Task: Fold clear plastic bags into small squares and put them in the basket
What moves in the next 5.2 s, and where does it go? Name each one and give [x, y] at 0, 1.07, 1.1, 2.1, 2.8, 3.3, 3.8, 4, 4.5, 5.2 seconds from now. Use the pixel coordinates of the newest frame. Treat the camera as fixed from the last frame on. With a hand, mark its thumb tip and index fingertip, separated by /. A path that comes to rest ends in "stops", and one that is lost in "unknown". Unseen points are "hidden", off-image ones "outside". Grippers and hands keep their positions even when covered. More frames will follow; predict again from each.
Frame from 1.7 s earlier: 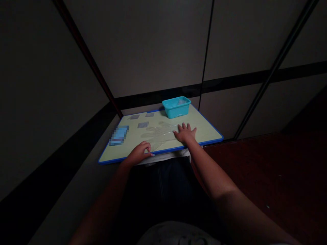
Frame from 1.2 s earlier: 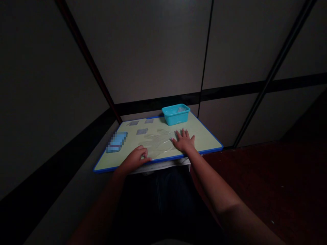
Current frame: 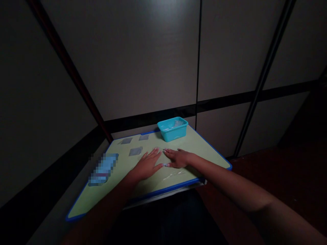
left hand: [163, 165]/[162, 153] [153, 153]/[155, 150] [153, 153]/[155, 150] [152, 145]/[154, 147] [154, 155]/[153, 155] [156, 161]/[156, 160] [156, 157]/[157, 159] [156, 157]/[157, 157] [158, 163]/[162, 156] [158, 167]/[160, 152]
right hand: [166, 165]/[163, 151] [173, 153]/[175, 151] [173, 153]/[175, 151] [173, 152]/[174, 151] [175, 152]/[174, 151] [177, 152]/[175, 151] [171, 153]/[173, 152] [172, 160]/[171, 152] [175, 154]/[172, 141] [177, 153]/[174, 139]

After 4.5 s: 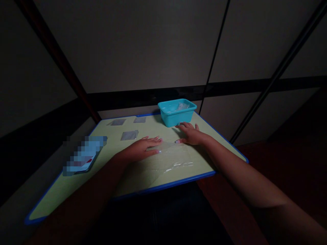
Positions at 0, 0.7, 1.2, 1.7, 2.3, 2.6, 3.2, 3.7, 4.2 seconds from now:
left hand: [159, 152]/[163, 143] [157, 155]/[160, 138] [157, 151]/[162, 143] [159, 152]/[161, 140] [158, 151]/[160, 140] [157, 152]/[159, 140] [157, 154]/[158, 142] [154, 154]/[156, 141] [152, 151]/[153, 140]
right hand: [178, 142]/[175, 127] [180, 141]/[177, 124] [176, 136]/[173, 129] [178, 137]/[177, 138] [183, 135]/[178, 136] [179, 138]/[176, 133] [175, 140]/[169, 133] [170, 154]/[163, 137] [171, 152]/[166, 134]

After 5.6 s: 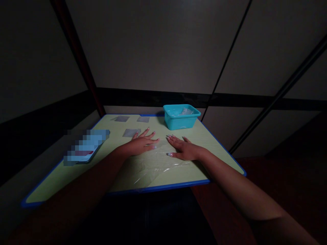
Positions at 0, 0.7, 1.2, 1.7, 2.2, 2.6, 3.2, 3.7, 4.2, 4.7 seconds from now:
clear plastic bag: [161, 160] [161, 160] [161, 160] [161, 160] [161, 160] [160, 158] [160, 158] [157, 154] [157, 155] [162, 154]

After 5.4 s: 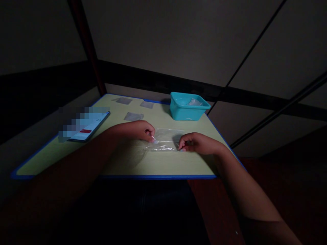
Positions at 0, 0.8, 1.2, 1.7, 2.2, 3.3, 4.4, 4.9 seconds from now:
left hand: [153, 142]/[149, 141] [155, 141]/[149, 138] [153, 142]/[147, 138] [155, 132]/[151, 126] [164, 129]/[163, 126] [158, 167]/[163, 149] [153, 179]/[151, 161] [135, 175]/[143, 163]
right hand: [182, 151]/[180, 151] [184, 153]/[185, 153] [184, 153]/[185, 153] [183, 152]/[189, 150] [184, 151]/[188, 146] [171, 162]/[171, 144] [174, 167]/[178, 146] [166, 171]/[167, 149]

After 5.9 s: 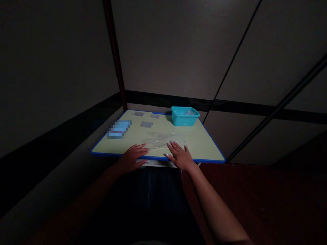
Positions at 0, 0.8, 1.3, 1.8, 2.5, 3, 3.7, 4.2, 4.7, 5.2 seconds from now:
clear plastic bag: [163, 141] [164, 141] [167, 140] [167, 140] [167, 140] [167, 140] [167, 140] [167, 145] stops
left hand: [146, 161]/[150, 153] [145, 145]/[146, 142] [173, 165]/[174, 149] [167, 157]/[166, 146] [171, 153]/[171, 143] [171, 154]/[171, 143] [169, 155]/[169, 141] [160, 159]/[164, 149] [156, 158]/[160, 154] [156, 152]/[159, 152]
right hand: [167, 155]/[168, 144] [166, 156]/[168, 144] [168, 155]/[168, 145] [167, 155]/[169, 143] [168, 155]/[169, 143] [174, 152]/[184, 144] [177, 156]/[181, 144] [180, 162]/[179, 151] [181, 161]/[179, 152] [180, 156]/[177, 154]

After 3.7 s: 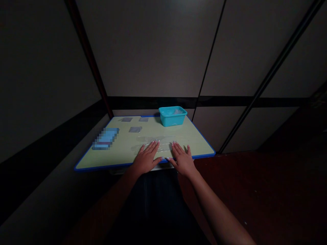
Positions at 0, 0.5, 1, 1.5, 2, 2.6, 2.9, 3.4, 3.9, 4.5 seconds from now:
clear plastic bag: [159, 144] [158, 147] [156, 151] [156, 149] [155, 145] stops
left hand: [161, 158]/[160, 143] [153, 163]/[155, 152] [148, 163]/[152, 158] [147, 157]/[151, 156] [143, 150]/[144, 152] [138, 145]/[138, 147] [140, 143]/[140, 145] [139, 143]/[139, 146] stops
right hand: [169, 157]/[172, 145] [172, 162]/[171, 151] [173, 161]/[171, 153] [172, 157]/[169, 155] [169, 147]/[170, 150] [169, 143]/[169, 145] [169, 144]/[169, 145] [172, 143]/[171, 145] [170, 141]/[170, 144] [169, 143]/[171, 144]

